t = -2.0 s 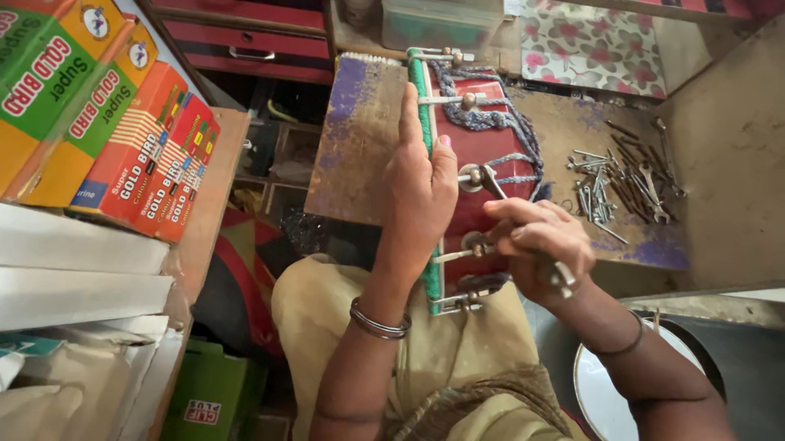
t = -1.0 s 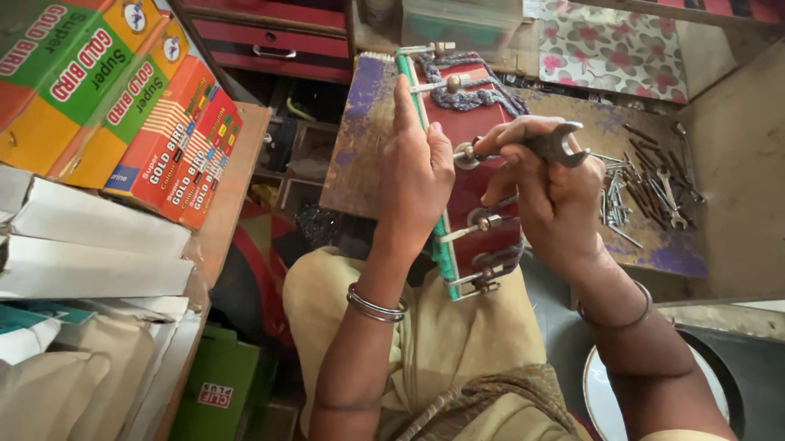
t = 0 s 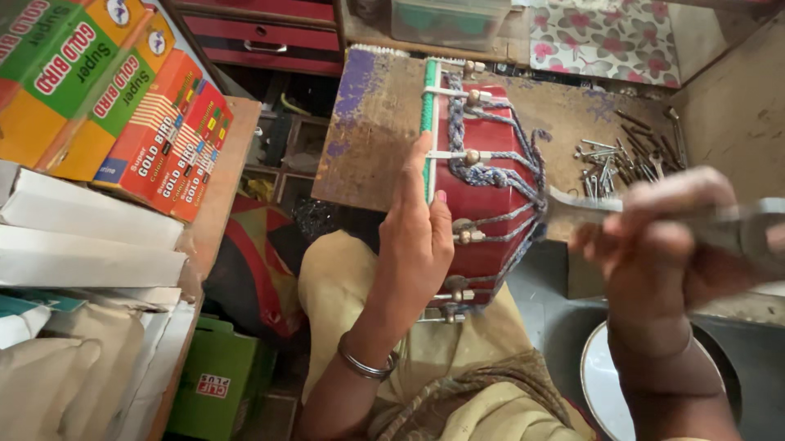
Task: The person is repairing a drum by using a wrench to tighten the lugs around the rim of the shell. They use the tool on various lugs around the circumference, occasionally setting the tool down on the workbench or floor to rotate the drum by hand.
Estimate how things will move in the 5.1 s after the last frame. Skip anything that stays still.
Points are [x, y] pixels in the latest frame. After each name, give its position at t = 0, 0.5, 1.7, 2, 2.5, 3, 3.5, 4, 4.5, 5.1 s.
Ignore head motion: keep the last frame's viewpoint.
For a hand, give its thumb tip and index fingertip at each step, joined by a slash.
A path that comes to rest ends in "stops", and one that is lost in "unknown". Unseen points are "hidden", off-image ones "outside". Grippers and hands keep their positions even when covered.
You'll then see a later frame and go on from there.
metal open-ended wrench: [669, 218] [534, 197] [538, 94] [540, 205] [551, 105] [535, 224] [532, 109] [523, 205] [515, 111] [578, 188]
left hand: [439, 195]/[421, 131] [441, 203]/[405, 143] [442, 218]/[407, 156] [443, 218]/[408, 157] [448, 230]/[416, 168] [448, 221]/[415, 165] [426, 204]/[391, 154] [439, 209]/[404, 155] [455, 223]/[422, 167] [454, 224]/[424, 168]
right hand: [658, 230]/[627, 232] [512, 184]/[546, 182] [537, 72]/[537, 45] [567, 161]/[605, 136] [550, 78]/[563, 40] [534, 224]/[540, 226] [539, 93]/[577, 52] [516, 203]/[529, 200] [511, 81]/[507, 51] [559, 172]/[607, 131]

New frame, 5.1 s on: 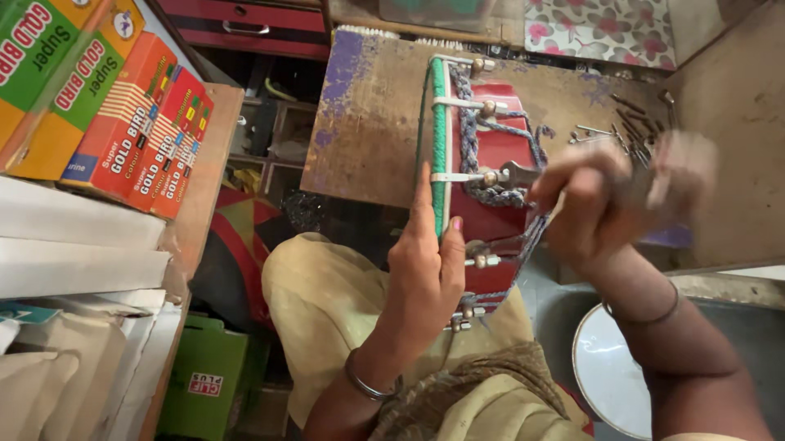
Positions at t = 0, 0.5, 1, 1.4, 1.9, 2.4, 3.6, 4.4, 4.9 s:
metal open-ended wrench: [591, 186] [514, 86] [540, 214] [531, 98] [587, 182] [546, 109] [591, 107] [528, 115] [558, 198]
right hand: [571, 168]/[625, 123] [520, 52]/[524, 10] [528, 214]/[530, 198] [530, 74]/[567, 8] [589, 179]/[660, 132] [545, 80]/[551, 26] [600, 80]/[620, 37] [534, 83]/[542, 25] [561, 196]/[635, 145]

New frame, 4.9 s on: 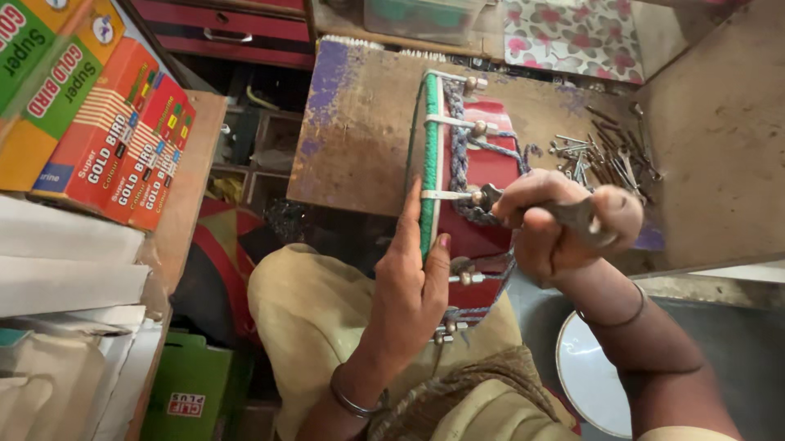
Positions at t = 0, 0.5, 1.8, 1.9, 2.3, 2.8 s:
metal open-ended wrench: [547, 211] [509, 114] [600, 154] [556, 196] [545, 192] [489, 128]
right hand: [550, 208]/[619, 160] [515, 83]/[520, 36] [579, 142]/[637, 83] [559, 184]/[619, 138] [532, 198]/[585, 151] [493, 100]/[490, 43]

